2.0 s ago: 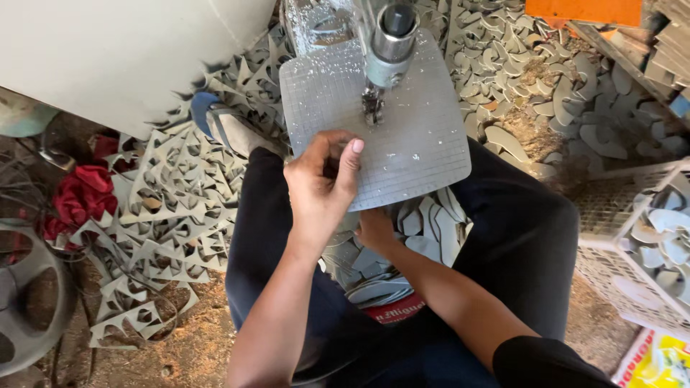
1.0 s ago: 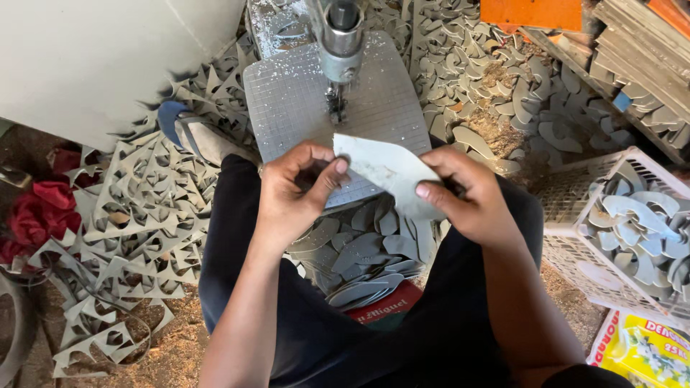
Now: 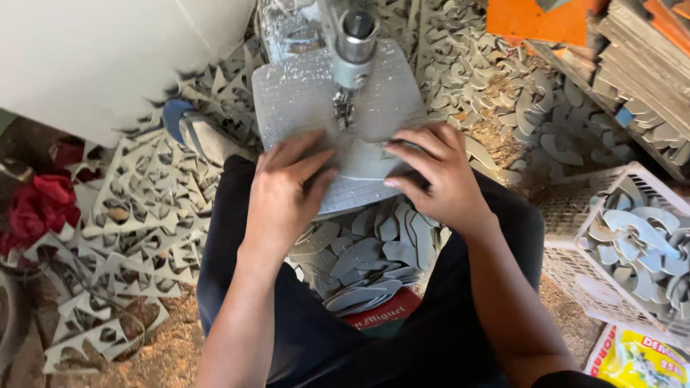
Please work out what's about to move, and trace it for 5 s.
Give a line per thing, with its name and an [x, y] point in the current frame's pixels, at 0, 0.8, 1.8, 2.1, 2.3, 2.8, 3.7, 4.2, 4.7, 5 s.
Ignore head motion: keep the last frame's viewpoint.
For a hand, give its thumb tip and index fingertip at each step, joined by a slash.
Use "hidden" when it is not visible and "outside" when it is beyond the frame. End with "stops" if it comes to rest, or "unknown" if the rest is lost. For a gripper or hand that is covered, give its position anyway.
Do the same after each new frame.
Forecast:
curved gray flat piece: [363, 157] [423, 95] [501, 135] [506, 141] [506, 141] [509, 139] [514, 135] [513, 145] [522, 149] [535, 155]
left hand: [339, 173]/[334, 149] [412, 108]/[405, 85] [491, 149]/[486, 125] [496, 155]/[490, 132] [496, 155]/[491, 131] [499, 152]/[495, 127] [503, 145]/[499, 122] [501, 155]/[498, 132] [506, 158]/[511, 134] [517, 161]/[528, 136]
right hand: [389, 182]/[391, 147] [437, 117]/[441, 92] [512, 156]/[518, 132] [516, 163]/[522, 139] [516, 163]/[523, 139] [519, 161]/[528, 137] [523, 153]/[531, 135] [519, 166]/[530, 149] [525, 172]/[540, 157] [534, 177]/[552, 162]

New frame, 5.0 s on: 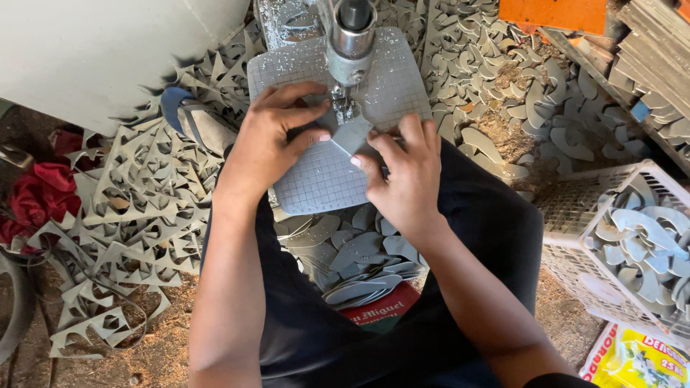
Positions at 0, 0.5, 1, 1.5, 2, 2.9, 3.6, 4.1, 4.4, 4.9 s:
curved gray flat piece: [348, 130] [402, 144] [425, 153] [426, 165] [452, 182] [513, 192] [516, 201] [508, 203] [487, 184] [473, 162]
left hand: [326, 139]/[332, 106] [400, 163]/[377, 121] [420, 166]/[403, 129] [421, 176]/[404, 137] [442, 184]/[432, 147] [499, 185]/[503, 158] [518, 222]/[507, 192] [515, 232]/[499, 190] [484, 211]/[476, 168] [460, 189]/[462, 150]
right hand: [356, 159]/[371, 140] [408, 168]/[425, 147] [425, 173]/[444, 158] [426, 185]/[446, 174] [471, 216]/[474, 188] [519, 227]/[530, 179] [509, 228]/[529, 186] [514, 244]/[521, 186] [490, 219]/[499, 169] [480, 202]/[487, 159]

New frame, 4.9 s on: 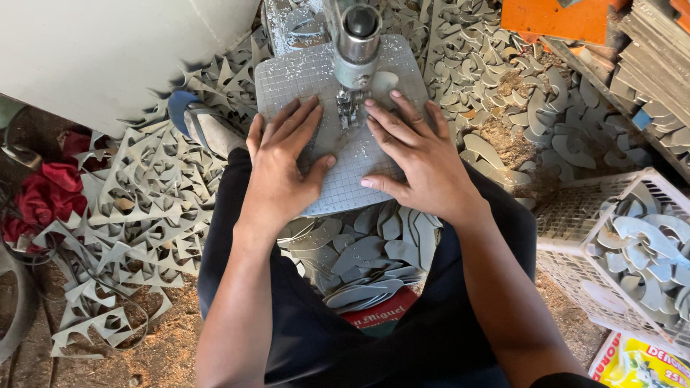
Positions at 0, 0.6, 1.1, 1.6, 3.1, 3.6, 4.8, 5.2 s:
curved gray flat piece: [345, 125] [315, 100] [309, 87] [289, 72] outside [287, 136] hidden hidden
left hand: [329, 164]/[321, 105] [292, 135]/[285, 88] [287, 110]/[276, 81] [276, 83]/[257, 60] [204, 52]/[200, 56] [228, 154]/[242, 153] [238, 47]/[232, 83] [227, 56]/[224, 93]
right hand: [362, 183]/[372, 123] [341, 165]/[350, 108] [342, 160]/[347, 110] [328, 149]/[330, 106] [412, 53]/[410, 36] [341, 147]/[331, 114] [347, 136]/[348, 139] [350, 136]/[345, 142]

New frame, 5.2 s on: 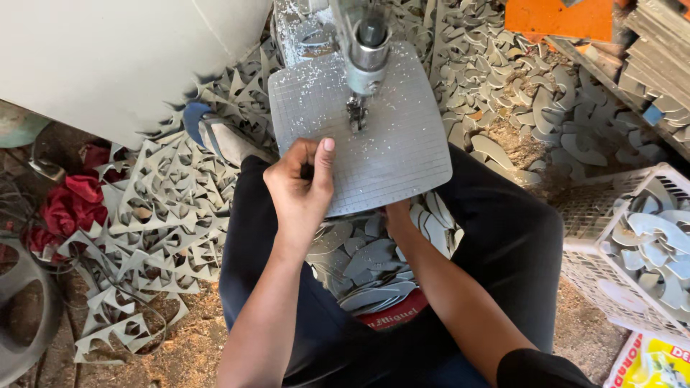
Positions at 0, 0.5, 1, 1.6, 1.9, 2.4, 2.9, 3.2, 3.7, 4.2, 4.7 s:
curved gray flat piece: hidden [407, 258] [433, 210] [381, 215] [363, 206] [362, 201] [364, 185] [364, 183] [370, 179] stops
left hand: [330, 140]/[323, 163] [328, 183]/[331, 194] [361, 214]/[364, 204] [351, 223]/[353, 238] [308, 209]/[312, 230] [327, 218]/[308, 185] [345, 220]/[317, 183] [352, 217]/[328, 181] [356, 209]/[332, 173] stops
right hand: [387, 168]/[381, 173] [457, 229]/[452, 232] [497, 216]/[491, 199] [406, 227]/[392, 206] [404, 220]/[410, 182] [412, 196]/[416, 169] [397, 195]/[407, 157] [399, 191]/[412, 152] [397, 182]/[410, 140] stops

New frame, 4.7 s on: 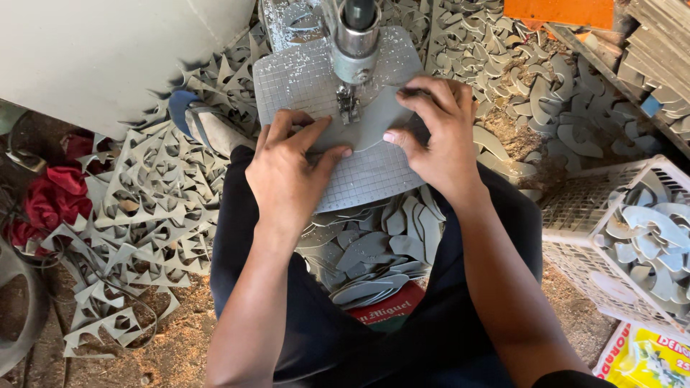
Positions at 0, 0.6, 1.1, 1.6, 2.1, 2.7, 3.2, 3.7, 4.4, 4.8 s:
left hand: [347, 153]/[328, 120] [337, 150]/[325, 113] [333, 145]/[314, 103] [331, 137]/[309, 104] [326, 129]/[307, 100] [367, 166]/[316, 90] [358, 169]/[321, 84] [351, 158]/[329, 72] [340, 145]/[343, 81] [336, 134]/[339, 82]
right hand: [384, 135]/[400, 99] [383, 144]/[409, 118] [398, 145]/[414, 132] [393, 146]/[416, 133] [383, 153]/[405, 145] [394, 171]/[397, 156] [382, 171]/[396, 139] [370, 172]/[398, 146] [348, 170]/[387, 139] [344, 163]/[380, 97]

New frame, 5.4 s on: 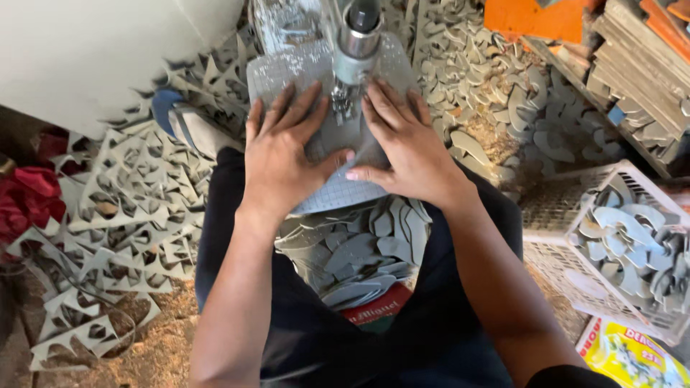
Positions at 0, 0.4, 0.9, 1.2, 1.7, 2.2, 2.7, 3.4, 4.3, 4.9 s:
curved gray flat piece: [345, 127] [341, 127] [341, 124] [340, 120] [340, 117] [339, 111] [337, 104] [338, 96] [317, 102] [275, 182]
left hand: [349, 159]/[325, 99] [344, 153]/[325, 93] [342, 147]/[325, 92] [339, 145]/[326, 94] [338, 141]/[328, 100] [336, 137]/[330, 98] [335, 133]/[330, 101] [332, 129]/[332, 97] [311, 102]/[301, 76] [341, 221]/[330, 212]
right hand: [349, 177]/[368, 99] [346, 171]/[369, 98] [344, 168]/[370, 94] [344, 167]/[371, 92] [345, 167]/[364, 97] [345, 161]/[365, 98] [345, 163]/[366, 99] [345, 159]/[366, 100] [355, 156]/[382, 101] [348, 220]/[340, 187]

